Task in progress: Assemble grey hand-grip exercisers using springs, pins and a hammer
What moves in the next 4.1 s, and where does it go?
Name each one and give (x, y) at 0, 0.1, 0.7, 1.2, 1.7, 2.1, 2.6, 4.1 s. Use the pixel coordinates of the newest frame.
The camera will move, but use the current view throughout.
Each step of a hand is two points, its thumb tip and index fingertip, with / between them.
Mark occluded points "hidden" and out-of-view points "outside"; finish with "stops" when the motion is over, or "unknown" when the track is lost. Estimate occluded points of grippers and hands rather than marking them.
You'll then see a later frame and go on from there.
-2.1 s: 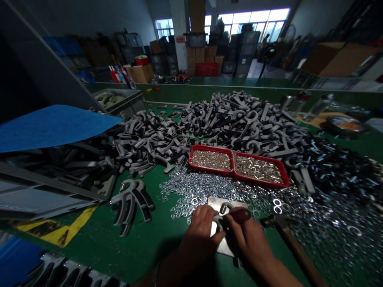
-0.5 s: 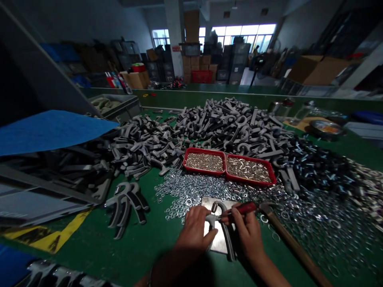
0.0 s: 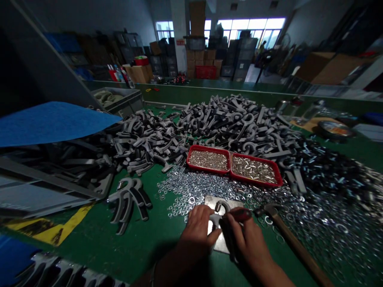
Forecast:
red-handled screwdriver: (238, 215) (228, 209) (239, 197) (238, 203) stops
left hand: (216, 227)/(216, 215) (216, 227)/(217, 215) (218, 215)/(220, 203) (203, 158)/(202, 157) (203, 155)/(205, 156) (208, 188)/(211, 188) (207, 233)/(214, 235) (225, 218)/(222, 218)
right hand: (231, 215)/(229, 213) (224, 213)/(224, 212) (246, 194)/(247, 192) (216, 161)/(219, 162) (222, 152)/(224, 155) (249, 216)/(250, 222) (228, 217)/(230, 222) (242, 232)/(233, 220)

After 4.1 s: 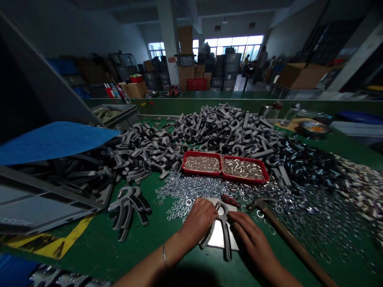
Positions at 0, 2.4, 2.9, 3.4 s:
left hand: (220, 215)/(217, 215) (220, 198)/(221, 203) stops

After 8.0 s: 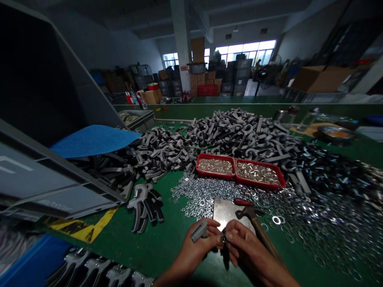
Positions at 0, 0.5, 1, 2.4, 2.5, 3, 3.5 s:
grey grip handle piece: (200, 232) (209, 232) (216, 222) (221, 227) (220, 228) (223, 246) (221, 222)
metal spring with black adjuster: (223, 238) (232, 231) (237, 222) (239, 227) (237, 227) (221, 224) (214, 213)
left hand: (223, 238)/(219, 227) (214, 239)/(215, 226) (218, 227)/(217, 212) (225, 230)/(221, 218) (226, 231)/(222, 220) (226, 230)/(225, 238) (225, 212)/(228, 222)
right hand: (229, 231)/(229, 237) (237, 230)/(236, 231) (240, 223)/(238, 221) (242, 228)/(239, 224) (239, 229)/(236, 225) (255, 233)/(251, 233) (256, 228)/(255, 228)

